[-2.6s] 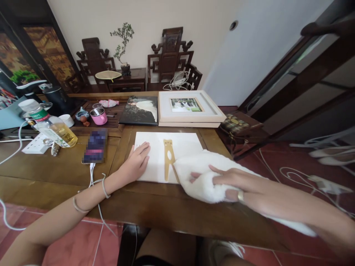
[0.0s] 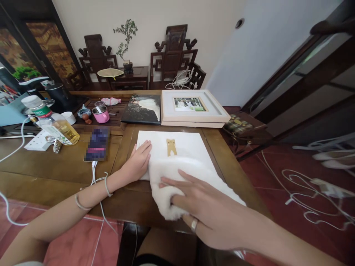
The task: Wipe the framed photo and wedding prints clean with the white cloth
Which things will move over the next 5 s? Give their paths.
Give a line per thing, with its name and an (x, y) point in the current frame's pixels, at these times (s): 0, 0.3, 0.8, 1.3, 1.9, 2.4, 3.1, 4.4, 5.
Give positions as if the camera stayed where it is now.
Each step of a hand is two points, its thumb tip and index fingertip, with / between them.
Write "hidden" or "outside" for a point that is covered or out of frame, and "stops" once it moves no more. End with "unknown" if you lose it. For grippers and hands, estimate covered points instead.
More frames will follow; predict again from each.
white fluffy cloth: (186, 181) (182, 151) (175, 175) (175, 140) (162, 135) (175, 135) (193, 137) (185, 177) (174, 150)
white wedding print of couple close-up: (175, 153) (170, 168) (175, 149) (176, 158) (176, 157) (176, 157) (176, 156) (176, 149) (176, 157)
left hand: (149, 155)/(155, 147) (150, 155)/(155, 146) (149, 149)/(153, 138) (150, 157)/(155, 147) (150, 157)/(156, 148) (150, 157)/(156, 147) (151, 157)/(156, 147) (150, 158)/(156, 148) (147, 146)/(150, 138)
right hand: (187, 215)/(175, 219) (174, 165)/(168, 167) (181, 206)/(167, 214) (163, 137)/(158, 142) (154, 133)/(150, 138) unknown

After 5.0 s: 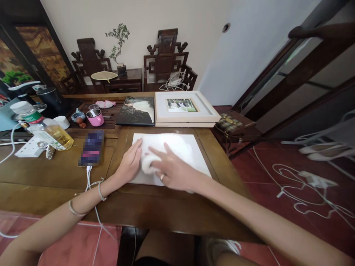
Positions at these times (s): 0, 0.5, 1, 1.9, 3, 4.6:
white fluffy cloth: (166, 151) (177, 150) (148, 139) hidden (173, 144) (184, 152)
left hand: (141, 149)/(144, 140) (148, 160)/(152, 151) (148, 160)/(152, 152) (147, 161)/(150, 151) (143, 154)/(148, 145) (133, 134)/(130, 120)
right hand: (160, 173)/(152, 175) (176, 156)/(174, 164) (146, 139)/(139, 142) unknown

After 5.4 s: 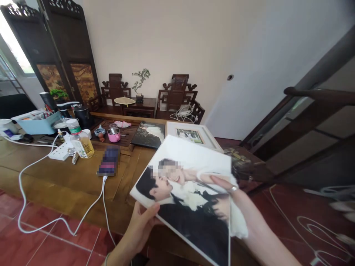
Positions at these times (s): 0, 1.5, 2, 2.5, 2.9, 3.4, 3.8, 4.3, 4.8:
white fluffy cloth: (236, 214) (197, 193) (197, 193) (197, 193) (197, 193) (197, 193) (197, 193) (197, 193) (204, 188)
white wedding print of couple close-up: (186, 194) (146, 121) (148, 119) (144, 127) (146, 133) (148, 136) (149, 135) stops
dark wedding print with bridal gown: (149, 134) (149, 137) (147, 139) (147, 161) (146, 184) (146, 188) (146, 187) (143, 186) (145, 188)
left hand: (160, 204)/(163, 195) (149, 145)/(149, 145) (147, 147)/(145, 147) (141, 173)/(143, 173) (138, 209)/(136, 205) (136, 218)/(137, 212) (139, 216)/(133, 206) (139, 221)/(129, 210) (136, 221)/(127, 214)
right hand: (207, 175)/(195, 183) (159, 129)/(148, 121) (163, 129)/(152, 120) (157, 136)/(146, 126) (152, 142)/(146, 136) (148, 147)/(148, 142) unknown

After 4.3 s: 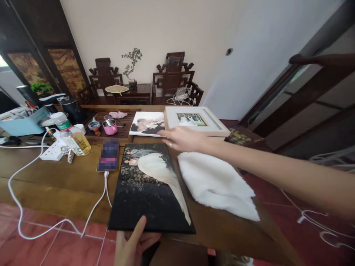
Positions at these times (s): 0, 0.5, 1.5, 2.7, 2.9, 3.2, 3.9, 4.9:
white fluffy cloth: (216, 183) (211, 175) (276, 167) (213, 155) (211, 151) (209, 152) (214, 174) (226, 200)
dark wedding print with bridal gown: (149, 181) (154, 185) (199, 184) (202, 174) (202, 173) (195, 172) stops
left hand: (148, 219)/(135, 206) (145, 220)/(133, 212) (149, 178)/(147, 171) (155, 161)/(140, 162) (155, 161)/(148, 150) (162, 170)/(158, 155) (162, 170)/(157, 153) (154, 163)/(156, 154)
right hand: (165, 141)/(159, 137) (200, 199)/(202, 194) (273, 163)/(282, 153) (226, 173)/(200, 165) (222, 167)/(198, 161) (218, 166)/(196, 161) (229, 198)/(204, 196) (247, 223)/(233, 234)

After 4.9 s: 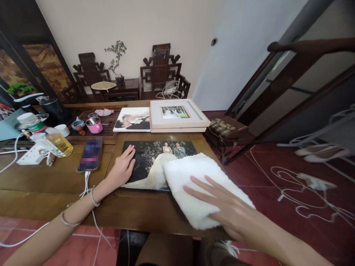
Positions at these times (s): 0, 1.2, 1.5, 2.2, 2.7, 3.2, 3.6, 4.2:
white fluffy cloth: (202, 188) (186, 142) (196, 169) (183, 144) (186, 175) (178, 158) (176, 159) (174, 187)
right hand: (218, 208)/(207, 220) (198, 159)/(177, 155) (211, 193)/(190, 194) (194, 161)/(173, 159) (206, 199)/(180, 202) (190, 182)/(166, 181) (189, 178)/(165, 177) (190, 216)/(163, 219)

